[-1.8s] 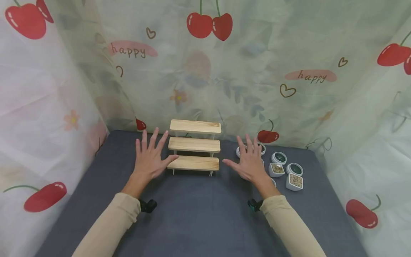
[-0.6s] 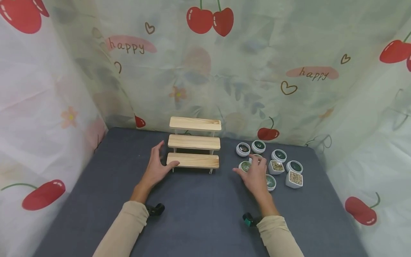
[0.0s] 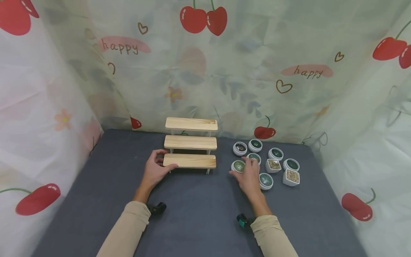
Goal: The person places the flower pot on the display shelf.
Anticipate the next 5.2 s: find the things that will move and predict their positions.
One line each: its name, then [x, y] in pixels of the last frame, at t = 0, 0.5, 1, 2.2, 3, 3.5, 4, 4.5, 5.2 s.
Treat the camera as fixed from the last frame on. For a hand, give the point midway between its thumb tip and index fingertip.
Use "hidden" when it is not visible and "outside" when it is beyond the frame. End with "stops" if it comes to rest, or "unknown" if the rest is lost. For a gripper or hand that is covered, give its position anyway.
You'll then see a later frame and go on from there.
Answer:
round white pot with light green top: [239, 168] [238, 167] [234, 160] [188, 161] [174, 157] stops
right hand: [235, 163] [235, 164] [231, 157] [188, 159] [175, 155] [177, 155] [196, 158] [228, 157] [259, 167]

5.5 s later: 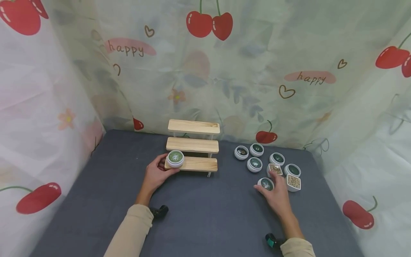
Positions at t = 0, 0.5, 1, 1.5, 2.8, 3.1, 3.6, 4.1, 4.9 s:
round white pot with teal top: [265, 186] [265, 186] [263, 181] [242, 172] [196, 159] stops
right hand: [260, 176] [260, 179] [256, 175] [237, 168] [197, 158] [196, 159] [195, 158] [195, 160] [216, 162]

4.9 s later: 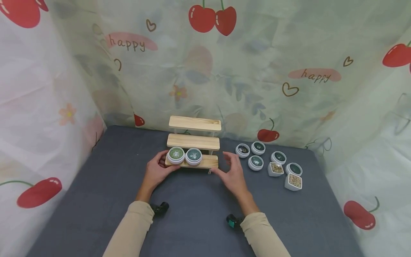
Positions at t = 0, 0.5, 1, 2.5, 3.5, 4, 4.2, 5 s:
round white pot with teal top: [256, 163] [256, 163] [255, 163] [245, 156] [214, 158] [211, 158] stops
right hand: [217, 159] [243, 155] [250, 157] [242, 153] [211, 156] [209, 157] [210, 156] [218, 154]

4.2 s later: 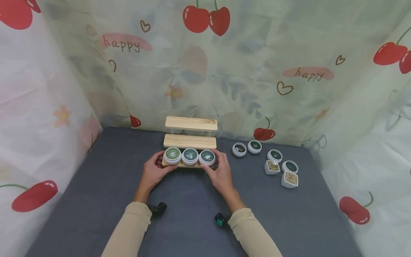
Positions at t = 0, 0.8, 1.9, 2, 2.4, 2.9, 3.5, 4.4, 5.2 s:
round white pot with black top: [239, 149] [239, 149] [239, 149] [239, 149] [238, 149] [238, 147] [232, 134] [191, 135] [176, 136]
right hand: [206, 156] [215, 154] [236, 143] [235, 143] [234, 146] [234, 145] [227, 131] [189, 134] [177, 135]

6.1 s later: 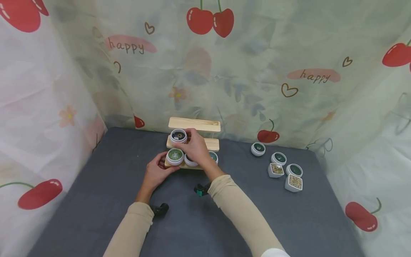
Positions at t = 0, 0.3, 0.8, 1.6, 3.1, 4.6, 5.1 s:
round white pot with dark green top: [258, 149] [258, 149] [258, 149] [258, 149] [256, 150] [218, 135] [202, 137]
right hand: [180, 137] [190, 140] [215, 137] [249, 139] [253, 147] [216, 135] [203, 138]

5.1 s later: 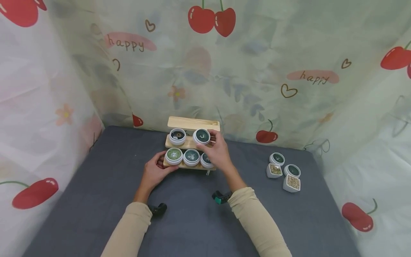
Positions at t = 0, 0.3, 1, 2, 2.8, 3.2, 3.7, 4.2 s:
round white pot with dark green top: [202, 137] [196, 138] stops
right hand: [202, 137] [197, 138] [195, 139] [203, 139] [235, 145] [258, 154] [267, 160] [267, 162]

